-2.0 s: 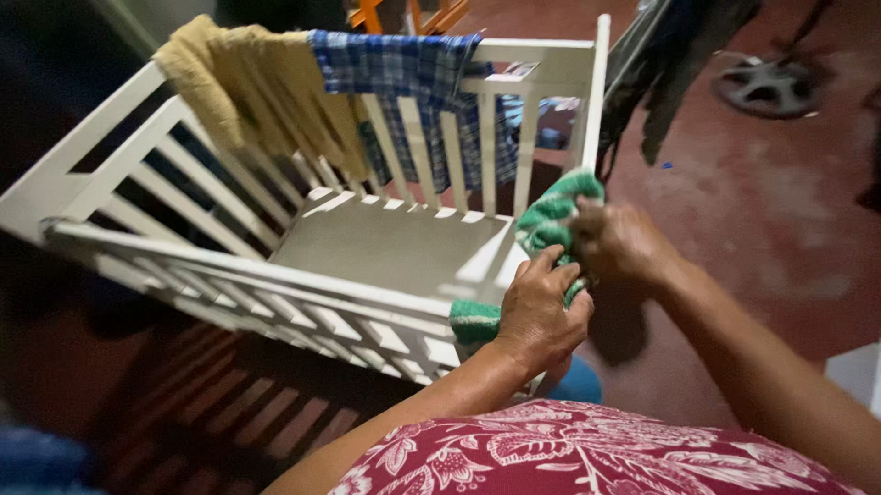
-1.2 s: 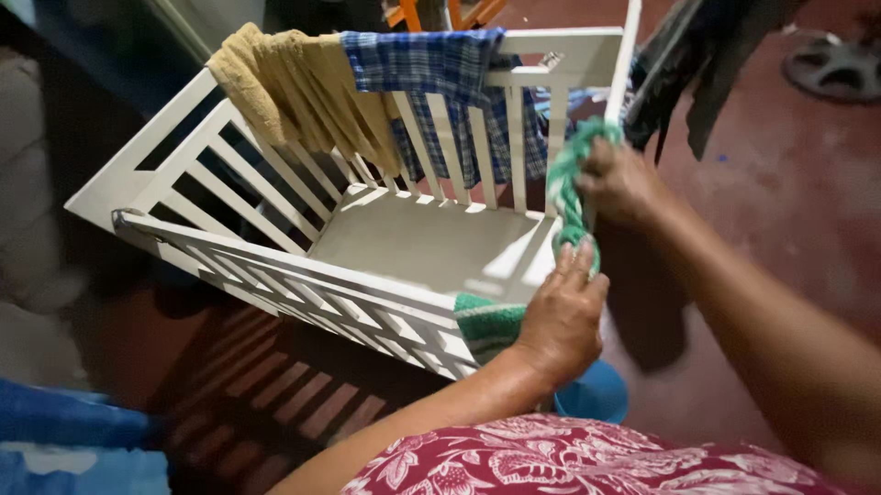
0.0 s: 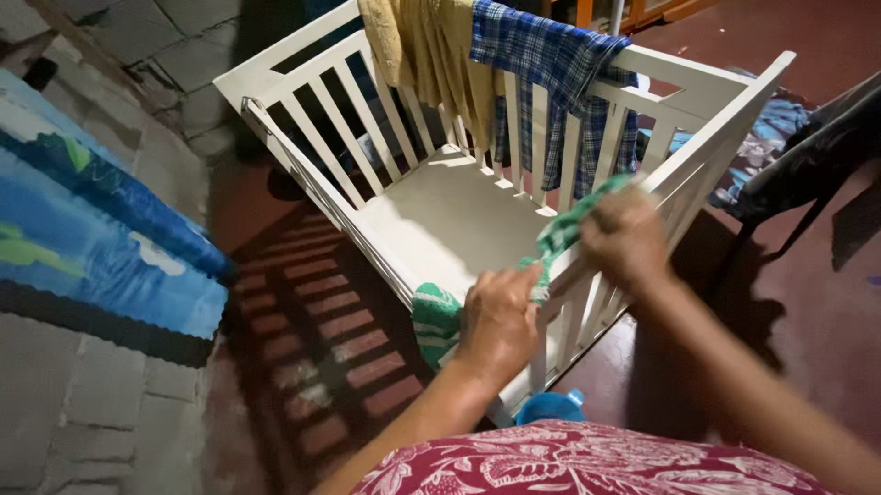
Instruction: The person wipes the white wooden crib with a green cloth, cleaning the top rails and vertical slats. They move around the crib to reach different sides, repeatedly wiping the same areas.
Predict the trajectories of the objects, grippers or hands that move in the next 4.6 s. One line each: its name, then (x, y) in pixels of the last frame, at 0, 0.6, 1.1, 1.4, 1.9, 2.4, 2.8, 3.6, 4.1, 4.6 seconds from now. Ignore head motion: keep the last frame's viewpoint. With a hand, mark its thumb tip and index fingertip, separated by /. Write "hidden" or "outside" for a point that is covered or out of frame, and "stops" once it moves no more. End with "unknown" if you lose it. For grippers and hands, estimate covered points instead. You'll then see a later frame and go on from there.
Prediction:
green and white cloth: (544, 258) (521, 263) (529, 259) (596, 193) (620, 182) (648, 165) (676, 142) (674, 135) (607, 178) (542, 238)
left hand: (530, 301)/(541, 267) (583, 232)/(582, 191) (592, 226)/(590, 184) (597, 228)/(596, 189) (626, 221)/(624, 185) (652, 206)/(651, 171) (680, 179)/(675, 153) (674, 174)/(680, 143) (609, 224)/(620, 198) (533, 285)/(542, 261)
right hand: (591, 220)/(589, 218) (615, 202)/(605, 177) (628, 212)/(618, 182) (640, 178)/(637, 154) (661, 169)/(661, 160) (688, 145)/(685, 128) (712, 104)/(713, 101) (697, 119)/(696, 122) (633, 174)/(630, 157) (580, 231)/(592, 201)

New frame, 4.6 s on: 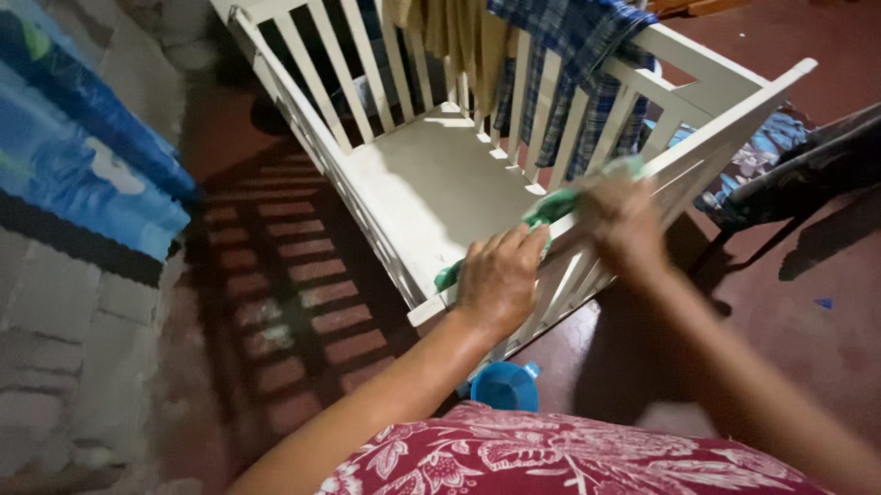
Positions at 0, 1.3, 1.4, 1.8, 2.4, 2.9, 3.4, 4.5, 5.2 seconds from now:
green and white cloth: (548, 210) (491, 242) (528, 235) (519, 231) (526, 236) (507, 260) (481, 268) (454, 261) (435, 224)
left hand: (531, 257)/(544, 233) (461, 309)/(460, 253) (461, 298)/(474, 239) (490, 276)/(489, 239) (481, 288)/(481, 254) (467, 317)/(469, 292) (459, 333)/(466, 314) (431, 258)/(458, 236) (402, 213)/(425, 188)
right hand: (588, 210)/(607, 180) (554, 254)/(537, 229) (568, 233)/(562, 203) (578, 231)/(569, 198) (582, 204)/(579, 188) (549, 233)/(549, 222) (522, 271)/(516, 245) (451, 303)/(455, 284) (487, 248)/(470, 221)

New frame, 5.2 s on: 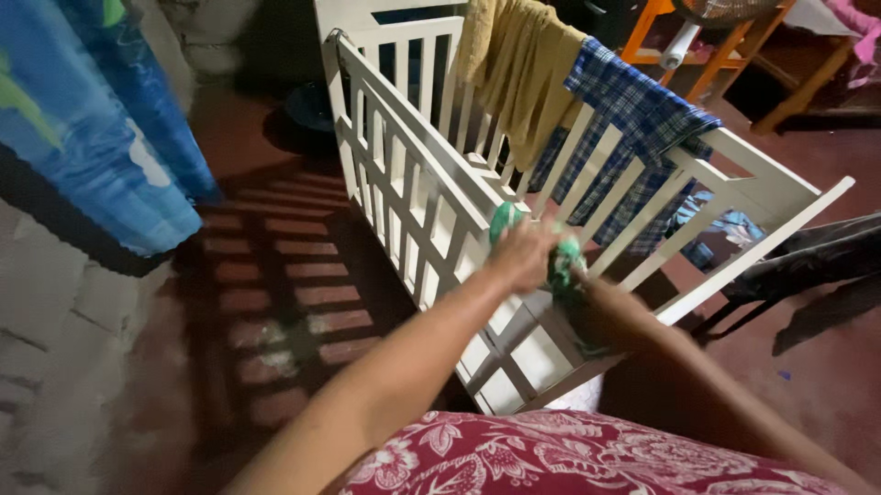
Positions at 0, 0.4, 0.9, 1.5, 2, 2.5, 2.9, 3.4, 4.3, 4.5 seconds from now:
green and white cloth: (562, 261) (550, 255) (542, 250) (510, 212) (474, 170) (462, 157) (461, 163) (471, 165) (481, 173) (475, 155)
left hand: (547, 246)/(569, 229) (532, 248)/(542, 229) (528, 243)/(538, 223) (485, 208)/(499, 188) (453, 166)/(465, 143) (448, 159)/(462, 137) (430, 143)/(445, 134) (436, 153)/(446, 133) (439, 154)/(451, 135) (454, 165)/(462, 147)
right hand: (601, 290)/(584, 264) (557, 295)/(557, 254) (559, 300)/(559, 256) (546, 270)/(538, 232) (494, 222)/(502, 185) (462, 189)/(467, 141) (462, 202)/(460, 171) (460, 206)/(469, 178) (467, 240)/(481, 184) (454, 219)/(469, 166)

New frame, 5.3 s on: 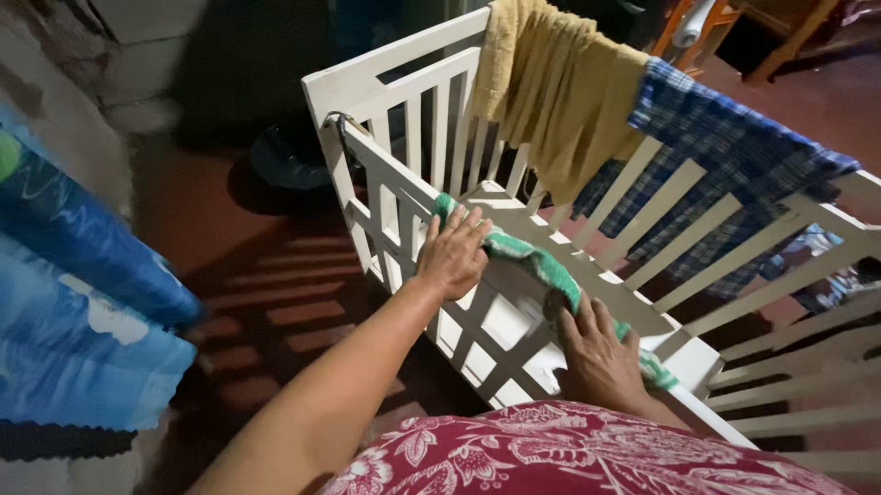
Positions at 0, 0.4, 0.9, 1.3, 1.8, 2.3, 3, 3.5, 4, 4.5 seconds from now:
green and white cloth: (546, 269) (464, 198) (454, 200) (538, 243) (681, 346) (817, 465) outside outside outside outside
left hand: (484, 253)/(490, 222) (435, 203)/(439, 178) (413, 180)/(408, 163) (518, 265)/(510, 238) (657, 392)/(674, 342) outside/(824, 476) (761, 473)/(788, 447) (768, 479)/(799, 442) (772, 478)/(795, 443) (848, 485)/(870, 492)
right hand: (557, 369)/(553, 294) (477, 279)/(463, 212) (479, 278)/(462, 218) (544, 329)/(537, 262) (657, 433)/(691, 360) outside/(835, 469) outside outside outside outside

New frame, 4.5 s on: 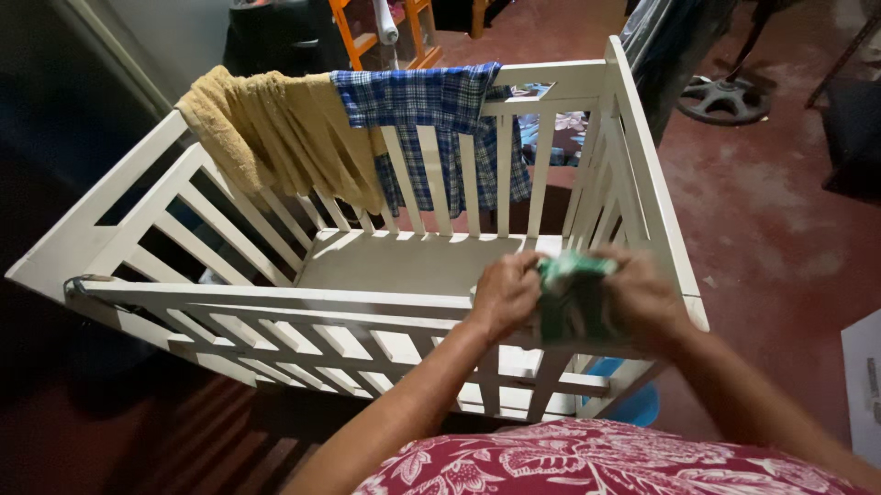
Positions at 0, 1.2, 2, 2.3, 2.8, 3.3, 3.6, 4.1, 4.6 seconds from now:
green and white cloth: (573, 296) (512, 286) (480, 279) (436, 290) (388, 271) (430, 271) (428, 283) (454, 277) (503, 273)
left hand: (529, 274)/(552, 267) (479, 292)/(491, 267) (422, 275)/(422, 276) (386, 271)/(385, 282) (334, 263)/(339, 255) (392, 271)/(405, 268) (414, 264)/(425, 257) (445, 271)/(458, 262) (450, 304)/(463, 264)
right hand: (602, 281)/(580, 264) (550, 328)/(524, 283) (505, 283)/(505, 281) (452, 287)/(462, 301) (412, 287)/(411, 264) (445, 298)/(436, 265) (437, 279)/(430, 252) (476, 280)/(462, 251) (505, 301)/(496, 276)

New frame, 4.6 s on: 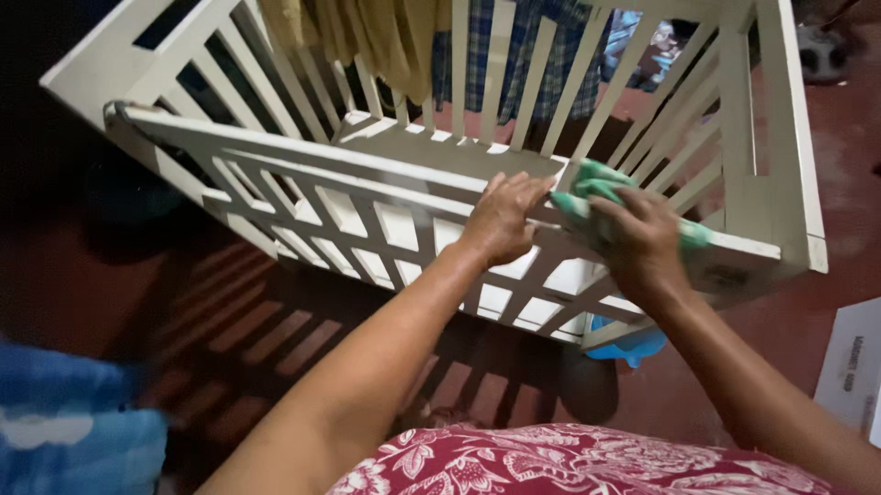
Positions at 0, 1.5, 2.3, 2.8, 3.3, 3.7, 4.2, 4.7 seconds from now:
green and white cloth: (600, 197) (593, 212) (571, 244) (565, 238) (529, 287) (529, 260) (450, 259) (446, 235)
left hand: (525, 221)/(552, 180) (519, 239)/(549, 191) (506, 255)/(536, 221) (506, 265)/(522, 259) (514, 269)/(524, 257) (512, 268)/(525, 241) (518, 246)/(521, 239) (514, 246)/(523, 237)
right hand: (592, 228)/(593, 198) (532, 261)/(584, 232) (556, 241)/(536, 219) (591, 251)/(566, 229) (499, 271)/(512, 239) (474, 260)/(488, 218) (481, 244)/(489, 219) (475, 239)/(479, 215)

